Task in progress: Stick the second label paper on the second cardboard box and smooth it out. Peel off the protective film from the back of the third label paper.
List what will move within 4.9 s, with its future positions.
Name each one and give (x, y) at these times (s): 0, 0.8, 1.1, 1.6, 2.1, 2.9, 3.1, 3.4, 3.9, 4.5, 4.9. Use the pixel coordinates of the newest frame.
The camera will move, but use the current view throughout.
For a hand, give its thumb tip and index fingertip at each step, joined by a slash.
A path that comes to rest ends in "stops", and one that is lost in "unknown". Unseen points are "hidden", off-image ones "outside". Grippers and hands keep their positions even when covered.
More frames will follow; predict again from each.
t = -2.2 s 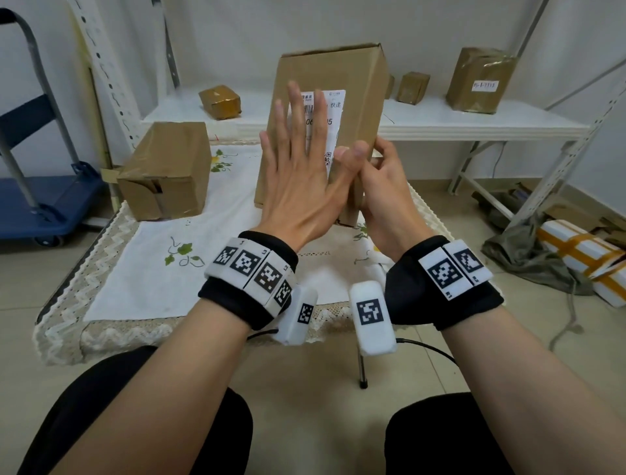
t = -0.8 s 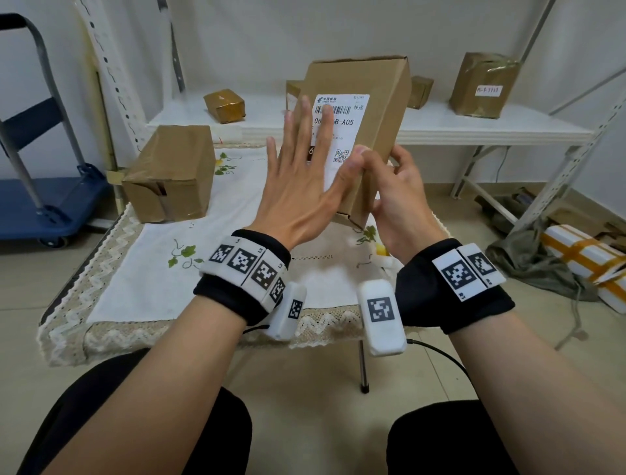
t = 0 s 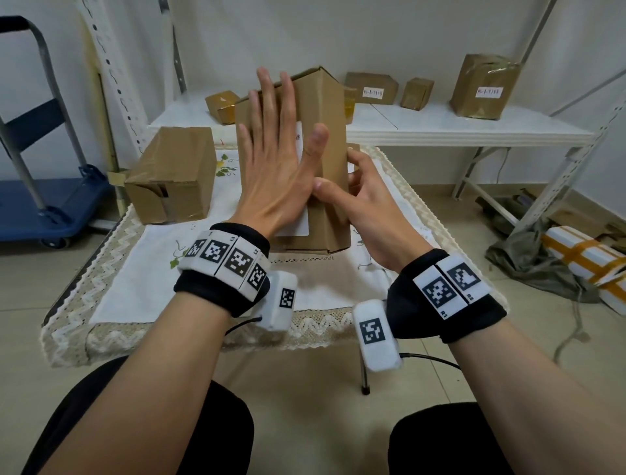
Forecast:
flat cardboard box with shipping label: (298, 160) (301, 159) (312, 152) (331, 145) (355, 143) (282, 130) (268, 159) (271, 176) (257, 180) stops
left hand: (322, 125)/(284, 76) (297, 125)/(254, 88) (328, 141)/(287, 95) (326, 151)/(288, 112) (309, 147)/(272, 122) (269, 143)/(267, 151) (261, 158)/(257, 165) (266, 166)/(257, 179) (246, 164)/(241, 181) (231, 149)/(200, 153) (311, 165)/(315, 168)
right hand: (312, 179)/(332, 149) (325, 171)/(340, 147) (335, 164)/(348, 146) (348, 156)/(365, 144) (376, 147)/(382, 145) (356, 149)/(346, 154) (338, 161)/(329, 169) (323, 174)/(308, 184) (294, 172)/(297, 190) (334, 178)/(331, 183) (412, 177)/(402, 180)

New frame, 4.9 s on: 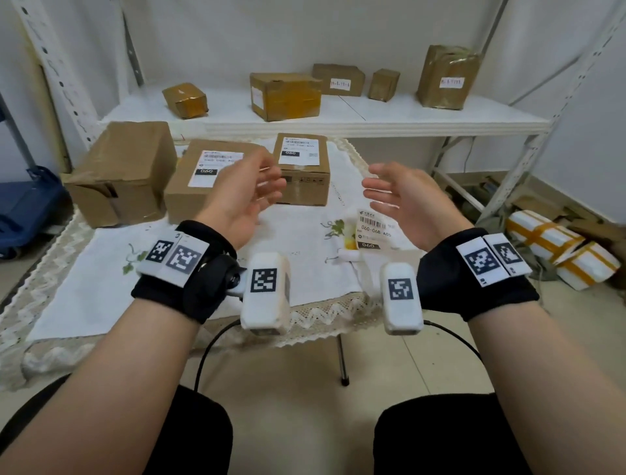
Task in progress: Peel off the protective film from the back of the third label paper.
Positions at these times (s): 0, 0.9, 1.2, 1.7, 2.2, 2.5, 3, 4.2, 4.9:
shipping label with white backing strip: (377, 240) (356, 238) (339, 199) (321, 195) (324, 219) (325, 219) (332, 214) (329, 205) (328, 204)
left hand: (273, 159)/(277, 163) (348, 239)/(351, 221) (327, 211)/(325, 181) (327, 196)/(323, 183) (332, 202)/(320, 199) (329, 195)/(323, 193) (328, 197)/(327, 192) (321, 190)/(323, 191) (314, 180)/(313, 184)
right hand: (377, 169)/(368, 173) (368, 205)/(360, 202) (352, 204)/(347, 204) (332, 203)/(330, 202) (328, 201)/(322, 206) (329, 197)/(324, 205) (328, 185)/(327, 201) (322, 198)/(329, 198) (336, 184)/(342, 192)

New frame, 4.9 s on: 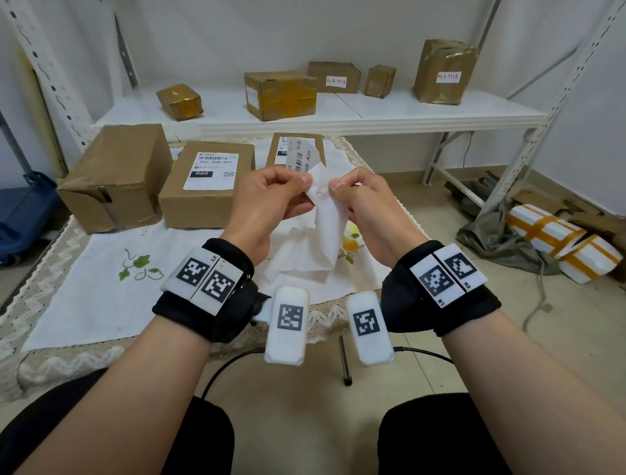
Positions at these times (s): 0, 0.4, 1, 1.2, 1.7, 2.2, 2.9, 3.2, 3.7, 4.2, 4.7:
shipping label with white backing strip: (321, 204) (323, 197) (324, 195) (330, 199) (328, 202) (322, 197) (329, 196) (329, 199) (331, 199) (335, 201) (333, 211)
left hand: (307, 179)/(306, 182) (306, 174)/(305, 180) (324, 175)/(318, 182) (330, 188)/(321, 189) (314, 189)/(311, 191) (308, 189)/(304, 185) (325, 192)/(317, 187) (317, 192)/(312, 191) (311, 194)/(308, 196) (311, 194)/(308, 195) (330, 201)/(317, 199)
right hand: (330, 182)/(336, 190) (314, 193)/(332, 197) (323, 190)/(348, 193) (328, 184)/(348, 186) (326, 184)/(325, 178) (317, 199)/(320, 197) (325, 192)/(324, 189) (323, 186)/(323, 186) (317, 200)/(319, 189) (321, 205)/(326, 196) (316, 215)/(317, 201)

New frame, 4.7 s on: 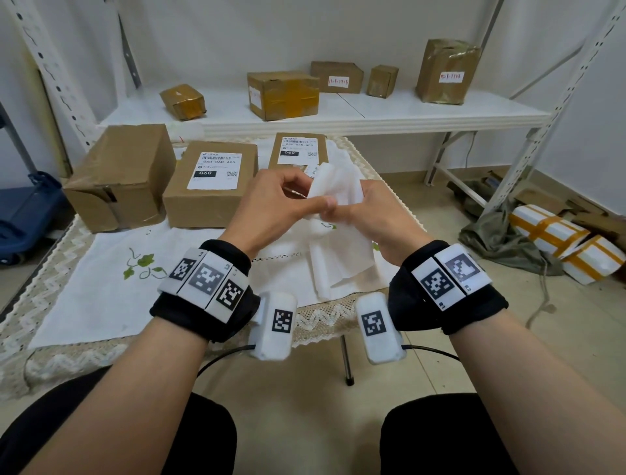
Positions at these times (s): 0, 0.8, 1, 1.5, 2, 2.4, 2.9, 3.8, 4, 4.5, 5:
shipping label with white backing strip: (336, 211) (333, 204) (335, 206) (331, 206) (328, 209) (325, 204) (330, 201) (328, 195) stops
left hand: (334, 200)/(320, 198) (314, 188)/(295, 190) (315, 186)/(296, 188) (320, 184)/(296, 186) (333, 192)/(326, 175) (319, 172)/(315, 175) (316, 172)/(306, 178) (312, 188)/(296, 170) (315, 186)/(297, 168) (311, 181)/(291, 166) (303, 189)/(299, 168)
right hand: (319, 214)/(320, 201) (329, 191)/(352, 186) (324, 189)/(332, 181) (329, 179)/(341, 184) (329, 181)/(328, 183) (321, 183)/(337, 186) (332, 182)/(357, 187) (324, 193)/(324, 186) (326, 188)/(324, 184) (329, 182)/(324, 175) (328, 184)/(324, 180)

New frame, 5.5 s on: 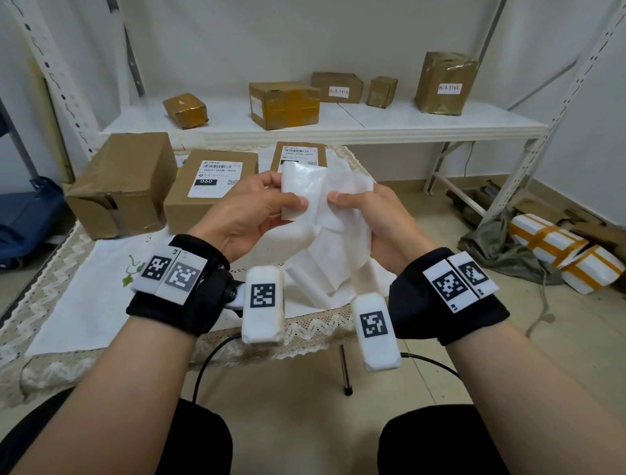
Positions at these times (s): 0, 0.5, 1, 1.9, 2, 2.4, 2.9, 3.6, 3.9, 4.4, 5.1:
shipping label with white backing strip: (327, 211) (331, 215) (332, 223) (334, 204) (333, 204) (328, 209) (330, 214) (323, 215) (329, 217) (325, 226) (323, 222)
left hand: (306, 202)/(302, 183) (310, 208)/(311, 150) (316, 212)/(328, 183) (305, 192)/(311, 161) (302, 196)/(313, 162) (302, 197)/(311, 158) (299, 205)/(319, 169) (318, 193)/(313, 173) (320, 204)/(317, 165) (317, 198)/(304, 205) (306, 198)/(290, 202)
right hand: (330, 198)/(326, 187) (332, 197)/(332, 191) (332, 192)/(342, 200) (329, 191)/(328, 188) (322, 206)/(321, 197) (321, 213)/(324, 204) (323, 215)/(328, 211) (315, 210)/(316, 197) (324, 218)/(324, 205) (317, 200)/(315, 205) (315, 213)/(323, 206)

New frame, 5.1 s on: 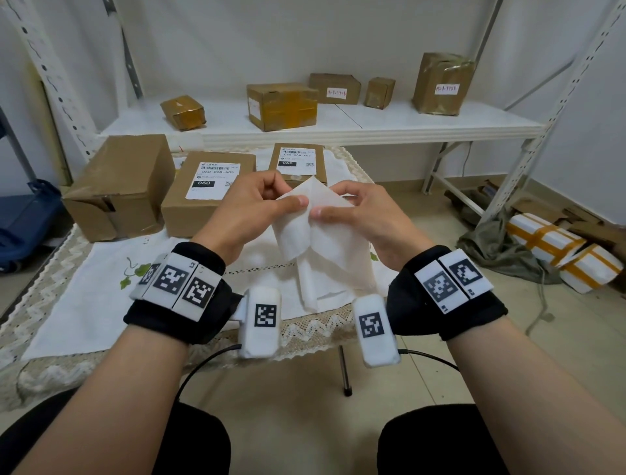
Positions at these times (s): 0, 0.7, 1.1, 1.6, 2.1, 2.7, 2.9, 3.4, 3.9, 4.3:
left hand: (303, 199)/(287, 203) (311, 209)/(296, 212) (324, 235)/(316, 219) (319, 218)/(308, 211) (308, 221)/(307, 195) (307, 227)/(309, 208) (310, 226)/(313, 204) (333, 238)/(325, 203) (313, 207)/(308, 195) (323, 195)/(310, 203)
right hand: (313, 214)/(321, 207) (317, 232)/(320, 224) (320, 226)/(327, 221) (320, 218)/(323, 212) (314, 226)/(318, 215) (320, 229)/(328, 223) (316, 224)/(324, 216) (315, 223)/(329, 222) (315, 218)/(321, 205) (314, 202)/(322, 206)

